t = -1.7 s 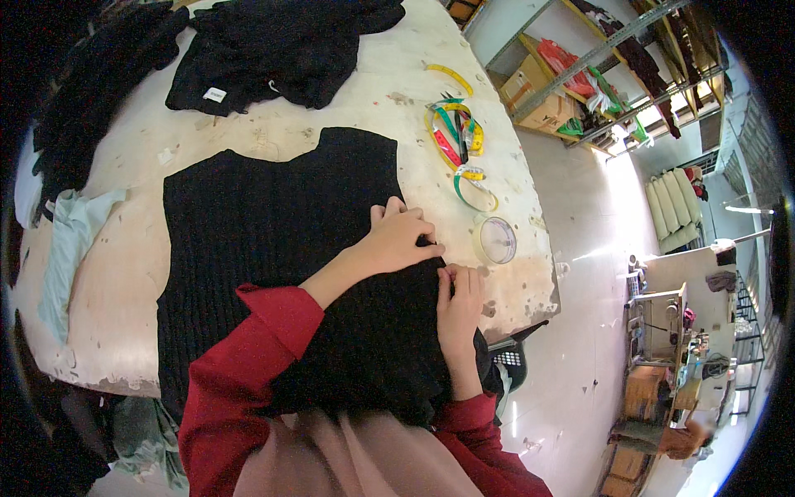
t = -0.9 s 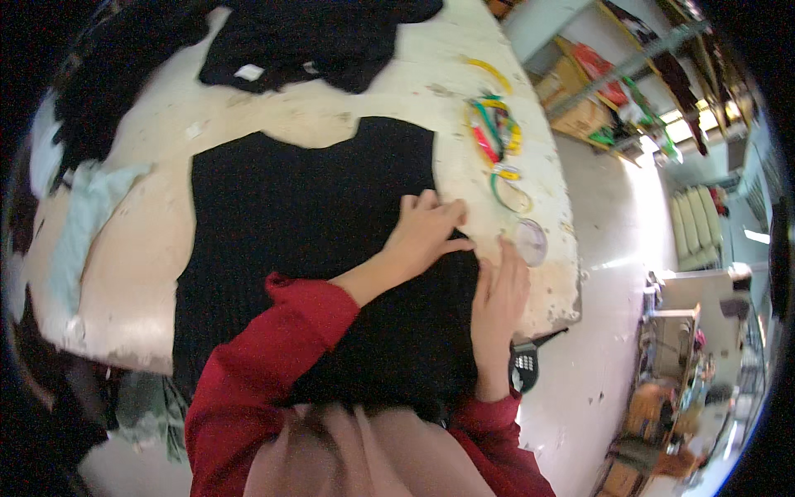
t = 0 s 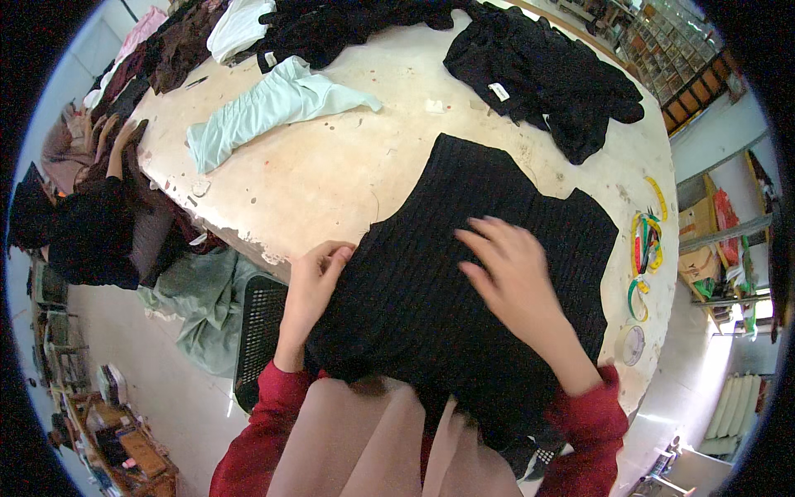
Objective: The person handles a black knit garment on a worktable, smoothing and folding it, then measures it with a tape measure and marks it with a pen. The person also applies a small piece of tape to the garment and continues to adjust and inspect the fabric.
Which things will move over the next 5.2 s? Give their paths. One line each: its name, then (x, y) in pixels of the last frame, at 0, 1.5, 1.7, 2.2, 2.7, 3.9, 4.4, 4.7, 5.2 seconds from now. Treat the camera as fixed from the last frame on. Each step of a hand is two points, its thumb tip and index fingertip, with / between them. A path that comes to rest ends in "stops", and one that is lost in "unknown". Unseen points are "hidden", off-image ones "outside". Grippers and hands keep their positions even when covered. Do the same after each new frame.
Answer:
black ribbed knit sleeveless garment: (453, 286) (478, 283) (482, 283) (481, 287) (475, 279) stops
multicolored tape measure: (646, 248) (646, 248) (646, 248) (646, 248) (622, 231) (539, 311) (556, 315) (525, 309) (558, 317)
left hand: (348, 249)/(348, 247) (410, 251)/(395, 203) (415, 243)/(402, 194) (422, 247)/(413, 201) (412, 250)/(400, 204) (375, 233)/(375, 210) (362, 225)/(363, 220) (355, 224)/(355, 224) (340, 223)/(336, 224)
right hand: (467, 269)/(467, 233) (565, 326)/(602, 304) (559, 327)/(594, 304) (555, 330)/(582, 301) (639, 183)/(643, 174) (379, 232)/(382, 227) (395, 240)/(394, 241) (535, 316)/(529, 305) (601, 336)/(601, 326)

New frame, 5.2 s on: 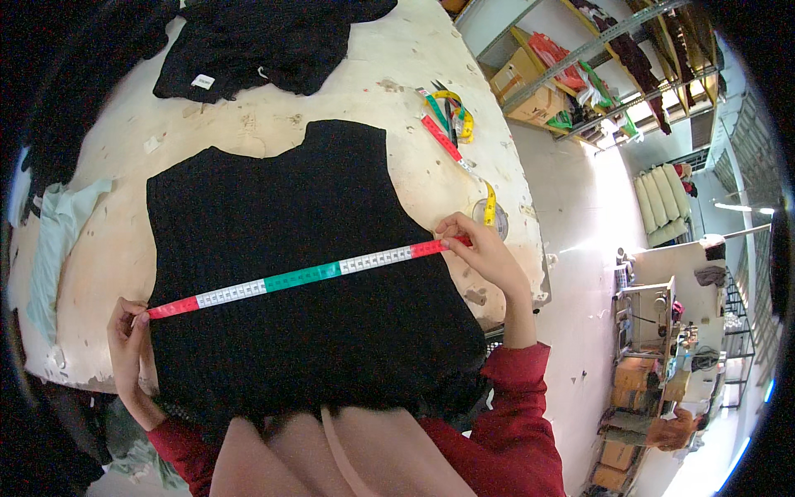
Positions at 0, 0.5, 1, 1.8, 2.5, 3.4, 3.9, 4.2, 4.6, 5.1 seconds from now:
black ribbed knit sleeveless garment: (296, 263) (296, 263) (296, 263) (283, 278) (280, 280) (283, 271) stops
multicolored tape measure: (366, 261) (356, 267) (355, 268) (322, 279) (305, 268) (319, 272) (320, 271) (239, 300) (361, 282) (359, 273)
left hand: (144, 312)/(142, 316) (137, 309)/(134, 312) (138, 316)/(131, 320) (161, 324)/(155, 321) (160, 322)/(157, 322) (154, 318)/(151, 300) (148, 317)/(147, 308) (140, 316)/(138, 307) (133, 315)/(134, 307) (129, 315)/(130, 308)
right hand: (444, 240)/(440, 229) (428, 253)/(423, 240) (432, 251)/(427, 240) (151, 300)/(166, 294) (153, 312)/(158, 303) (156, 309)/(167, 313) (148, 314)/(159, 319) (261, 301)/(259, 300) (440, 266)/(435, 261) (432, 260)/(425, 249)

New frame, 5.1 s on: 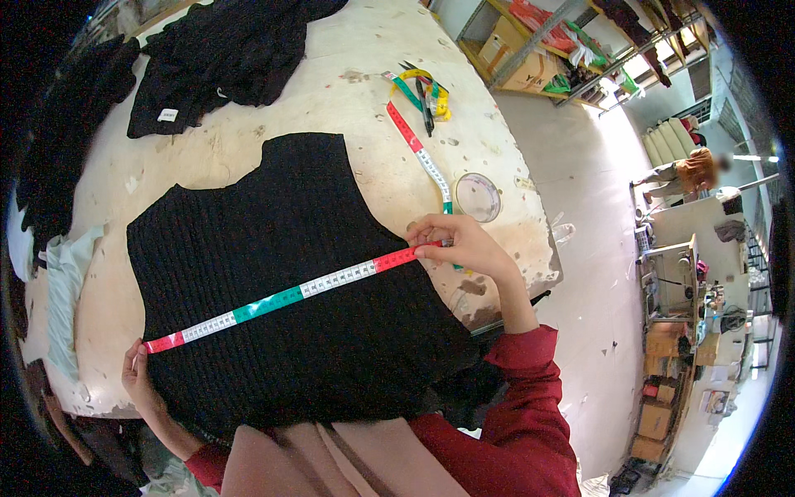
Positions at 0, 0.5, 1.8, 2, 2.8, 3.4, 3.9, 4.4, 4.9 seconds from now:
black ribbed knit sleeveless garment: (276, 280) (276, 280) (276, 280) (276, 280) (276, 280) (283, 288) (270, 258) stops
multicolored tape measure: (338, 278) (340, 281) (374, 127) stops
roll of masking tape: (476, 198) (476, 198) (390, 329) (318, 345) (296, 367) (486, 226) (483, 220) stops
small piece of masking tape: hidden hidden hidden hidden (352, 373) (336, 261) (330, 179) (408, 233) (408, 271)
left hand: (139, 345)/(140, 339) (137, 346)/(138, 337) (280, 365)/(277, 319) (317, 375)/(331, 365) (348, 404)/(350, 413) (223, 364)/(203, 325) (192, 300)/(175, 267) (385, 330)/(395, 268) (382, 347)/(395, 300)
right hand: (418, 252)/(410, 242) (414, 256)/(404, 240) (438, 292)/(407, 288) (357, 288)/(338, 277) (371, 328)/(381, 324) (480, 241)/(509, 209) (336, 246)/(347, 183) (432, 234)/(423, 218) (413, 282)/(416, 255)

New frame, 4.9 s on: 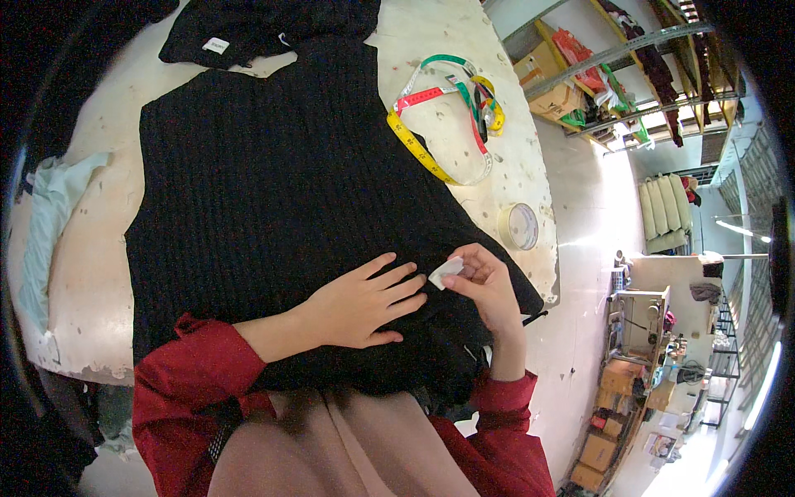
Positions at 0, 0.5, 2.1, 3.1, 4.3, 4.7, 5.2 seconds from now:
black ribbed knit sleeveless garment: (292, 224) (287, 222) (267, 219) stops
small piece of masking tape: (446, 272) (510, 249) (355, 272) (341, 287) stops
black pen: (481, 117) (481, 117) (481, 117) (481, 117) (513, 136) (518, 133) (459, 242)
left hand: (399, 339)/(421, 296) (394, 266)/(387, 191) (347, 293)/(346, 252) (298, 229)/(287, 206) (356, 296)/(374, 254) (350, 301)/(362, 262) (355, 350)/(360, 295)
right hand: (443, 282)/(449, 257) (511, 258)/(521, 236) (371, 248)/(393, 237) (349, 196)/(358, 177) (509, 130)/(518, 132) (541, 131)/(563, 122) (499, 233)/(463, 215)

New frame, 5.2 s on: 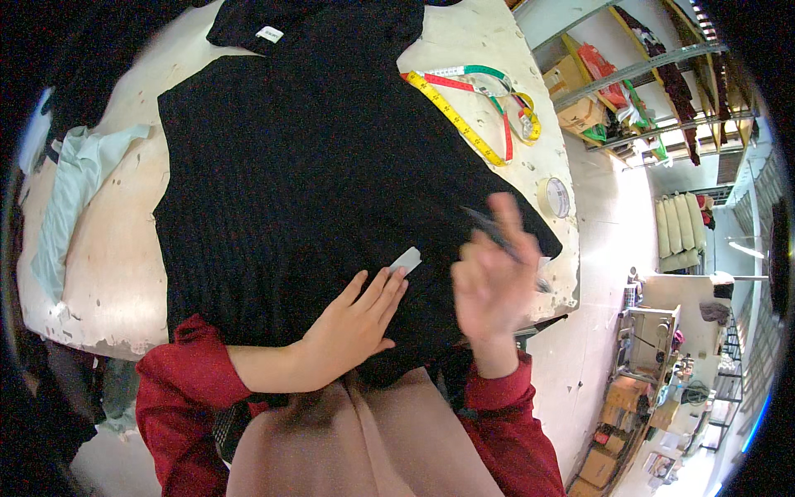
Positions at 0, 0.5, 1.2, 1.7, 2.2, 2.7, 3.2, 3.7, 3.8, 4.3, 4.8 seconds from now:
black pen: (499, 240) (449, 260) (492, 306) (461, 259) (451, 268) (457, 265) stops
left hand: (390, 339)/(400, 285) (376, 346)/(383, 289) (367, 367)/(413, 320) (372, 363)/(382, 293) (373, 354)/(381, 291) stops
right hand: (537, 232)/(507, 214) (405, 236)/(394, 245) (463, 265)/(461, 283) (398, 247)/(412, 266) (392, 256)/(404, 270) (398, 253)/(409, 270) (399, 251)/(411, 267) (399, 251)/(414, 267) (400, 249)/(414, 267) (402, 249)/(417, 268) (406, 243)/(418, 265)

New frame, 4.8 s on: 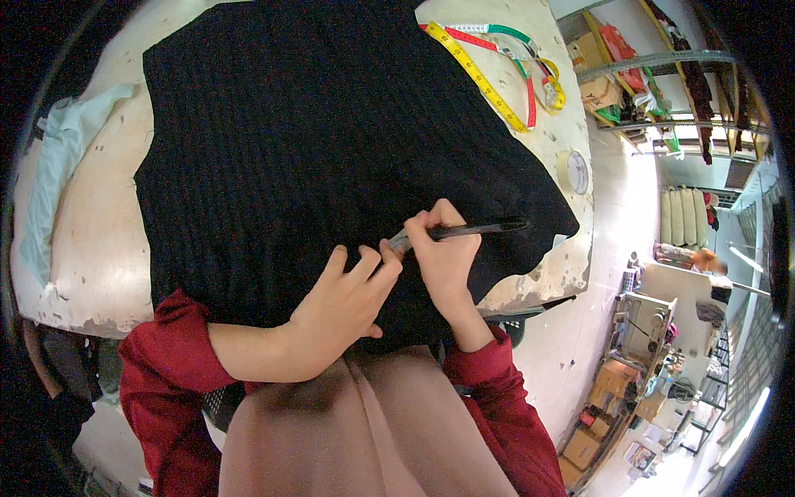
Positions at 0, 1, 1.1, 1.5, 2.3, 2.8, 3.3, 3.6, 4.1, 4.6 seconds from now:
black pen: (467, 229) (472, 220) (472, 221) (475, 220) (480, 220) (484, 222) (483, 222) (484, 218) (497, 253) (406, 240)
left hand: (371, 322)/(384, 255) (369, 328)/(397, 242) (369, 327)/(397, 243) (370, 326)/(397, 243) (368, 330)/(396, 248) (369, 329)/(398, 249) (368, 330)/(397, 250) (367, 323)/(395, 250) (387, 329)/(400, 255) (421, 392)/(431, 358)
right hand: (414, 208)/(426, 232) (415, 205)/(427, 228) (415, 205)/(427, 228) (419, 204)/(429, 226) (423, 203)/(432, 225) (428, 200)/(435, 226) (430, 202)/(439, 227) (428, 203)/(441, 224) (443, 208)/(446, 222) (364, 246)/(395, 250)

